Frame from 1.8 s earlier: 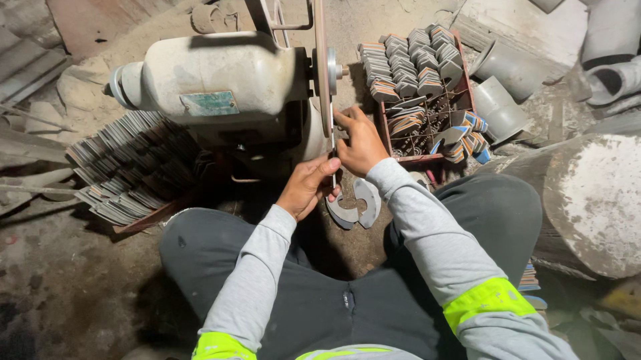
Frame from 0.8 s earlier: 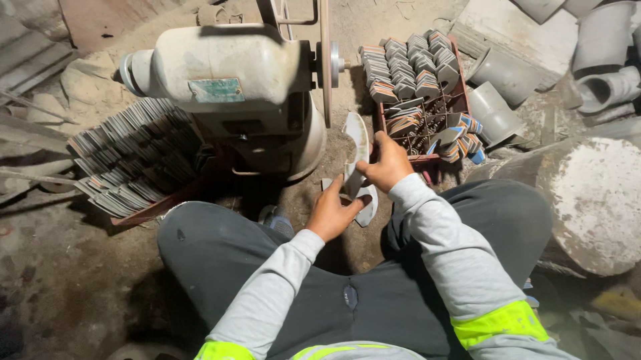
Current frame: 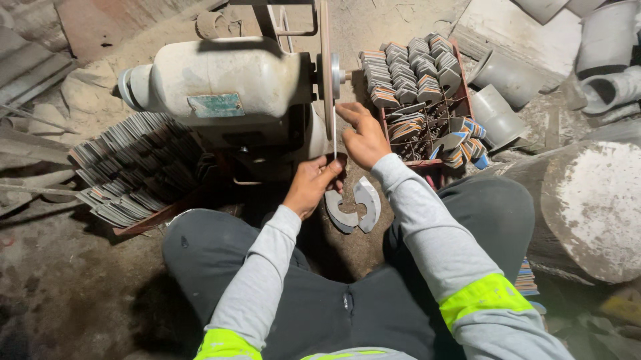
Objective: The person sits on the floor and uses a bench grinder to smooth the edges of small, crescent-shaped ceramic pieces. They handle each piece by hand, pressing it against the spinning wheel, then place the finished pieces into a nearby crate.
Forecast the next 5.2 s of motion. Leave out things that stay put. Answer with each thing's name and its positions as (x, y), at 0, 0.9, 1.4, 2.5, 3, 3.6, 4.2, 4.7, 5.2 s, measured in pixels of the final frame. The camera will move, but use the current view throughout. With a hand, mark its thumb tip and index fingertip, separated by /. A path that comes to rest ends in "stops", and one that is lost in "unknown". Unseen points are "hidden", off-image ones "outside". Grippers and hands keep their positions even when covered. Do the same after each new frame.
gray crescent-shaped ceramic piece: (335, 135) (354, 165) (372, 186) (342, 183) (326, 179) (323, 183) (318, 183) (361, 181) (377, 188)
gray crescent-shaped ceramic piece: (371, 203) (371, 203) (366, 186) (347, 188) (329, 183) (323, 188) (317, 188) (360, 184) (376, 188)
left hand: (341, 165)/(346, 164) (333, 190)/(312, 166) (354, 236)/(346, 209) (324, 175)/(334, 170) (299, 160)/(312, 161) (300, 161)/(311, 155) (303, 166)/(311, 160) (359, 185)/(343, 163) (361, 203)/(365, 192)
right hand: (349, 133)/(337, 107) (361, 169)/(365, 159) (361, 196)/(388, 185) (352, 205)/(345, 174) (343, 195)/(329, 171) (338, 206)/(325, 177) (336, 209)/(323, 178) (359, 188)/(367, 163) (379, 191)/(382, 172)

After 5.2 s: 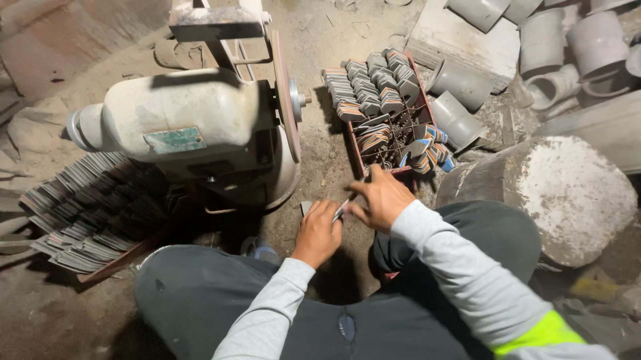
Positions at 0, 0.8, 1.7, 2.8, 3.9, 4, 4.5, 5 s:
pale gray crescent-shaped ceramic piece: (306, 208) (306, 208) (306, 208) (306, 212) (323, 175) (324, 177) (306, 160) (304, 167)
left hand: (335, 220)/(337, 208) (339, 212)/(327, 195) (337, 218)/(325, 205) (283, 237)/(273, 229) (320, 219)/(297, 188) (327, 222)/(308, 189) (316, 194)/(316, 182) (315, 201)/(314, 184)
right hand: (350, 206)/(351, 187) (383, 100)/(379, 98) (380, 117)/(386, 116) (307, 218)/(305, 211) (322, 186)/(323, 154) (327, 191)/(324, 156) (323, 170)/(306, 138) (320, 175)/(301, 142)

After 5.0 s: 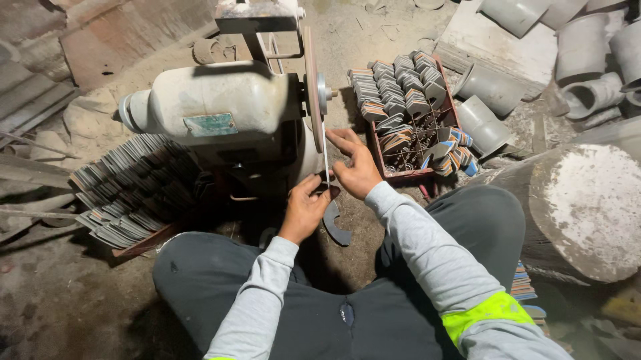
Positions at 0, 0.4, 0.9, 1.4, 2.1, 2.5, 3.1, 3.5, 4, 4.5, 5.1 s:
pale gray crescent-shaped ceramic piece: (325, 155) (340, 171) (323, 144) (325, 172) (323, 150) (322, 156) (324, 159) (322, 147) (342, 192) (347, 195) (323, 162)
left hand: (334, 190)/(334, 174) (333, 217)/(325, 195) (330, 173)/(331, 163) (334, 209)/(337, 192) (328, 184)/(329, 168) (330, 193)/(329, 176) (332, 194)/(335, 178) (325, 172)/(331, 164) (347, 242)/(341, 217) (347, 228)/(336, 181) (326, 174)/(332, 176)
right hand: (341, 165)/(325, 132) (356, 187)/(339, 161) (337, 151)/(325, 123) (342, 181)/(329, 150) (338, 157)/(324, 129) (342, 165)/(325, 133) (338, 172)/(328, 143) (335, 153)/(325, 128) (361, 226)/(344, 194) (366, 194)/(365, 173) (338, 156)/(326, 128)

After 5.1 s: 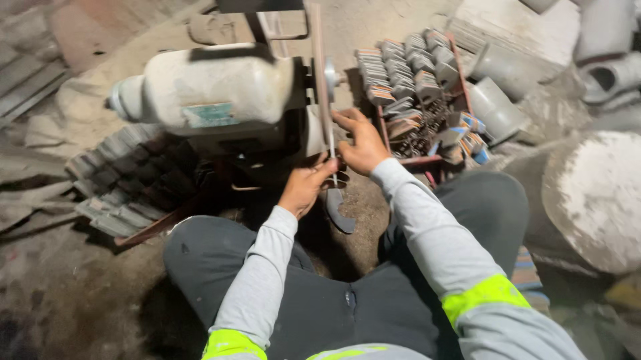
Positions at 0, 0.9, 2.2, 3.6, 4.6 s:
pale gray crescent-shaped ceramic piece: (333, 152) (331, 148) (346, 184) (329, 136) (331, 145)
left hand: (334, 163)/(339, 164) (338, 181)/(343, 167) (332, 211)/(328, 177) (333, 166)/(340, 156) (341, 181)/(344, 168)
right hand: (347, 144)/(334, 114) (342, 152)/(334, 126) (371, 153)/(352, 162) (340, 134)/(332, 112) (342, 146)/(331, 120)

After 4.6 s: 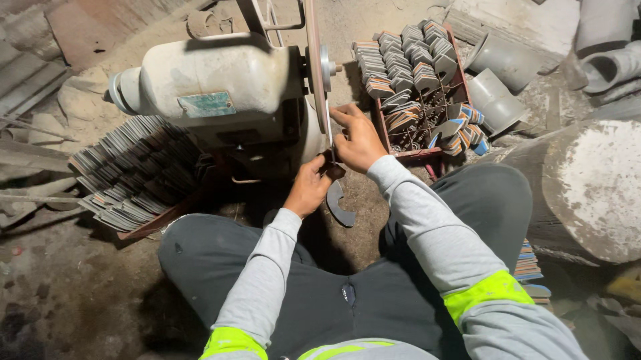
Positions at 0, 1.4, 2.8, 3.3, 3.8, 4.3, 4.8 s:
pale gray crescent-shaped ceramic piece: (330, 135) (330, 133) (329, 124) (334, 144) (363, 156) (357, 196) (366, 198)
dark gray crescent-shaped ceramic piece: (335, 206) (335, 206) (335, 206) (335, 206) (335, 206) (335, 206) (323, 181)
left hand: (340, 171)/(344, 158) (338, 169)/(341, 156) (331, 151)/(336, 142) (342, 190)/(345, 174) (357, 205)/(341, 171) (332, 198)/(318, 175) (337, 202)/(329, 184)
right hand: (341, 135)/(329, 109) (341, 135)/(329, 102) (341, 130)/(329, 97) (351, 166)/(334, 134) (367, 160)/(365, 145) (359, 187)/(366, 171) (327, 206)/(329, 194)

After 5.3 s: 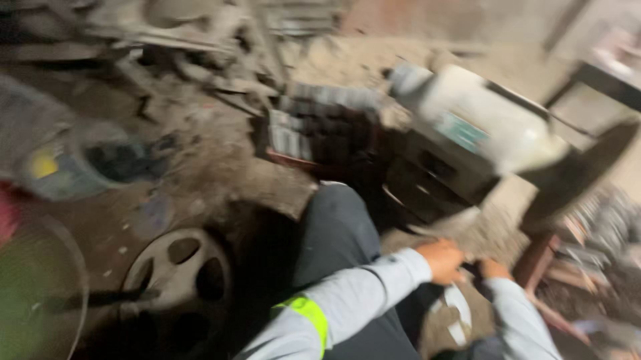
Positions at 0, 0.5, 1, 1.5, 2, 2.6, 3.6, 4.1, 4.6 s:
dark gray crescent-shaped ceramic piece: (471, 268) (504, 287) (570, 243) (586, 232) (573, 286) (574, 234) (569, 269) (579, 244) (564, 291)
left hand: (467, 282)/(463, 263) (492, 303)/(492, 291) (498, 270)/(503, 261) (510, 252)/(514, 244) (464, 289)/(484, 255) (505, 250)/(507, 244) (484, 281)/(486, 262) (519, 245)/(517, 248) (485, 320)/(487, 294)
right hand: (467, 276)/(464, 257) (524, 261)/(523, 233) (526, 244)/(546, 222) (535, 238)/(550, 207) (529, 295)/(536, 258) (529, 234)/(545, 205) (518, 278)/(538, 239) (524, 239)/(543, 205) (493, 310)/(510, 272)

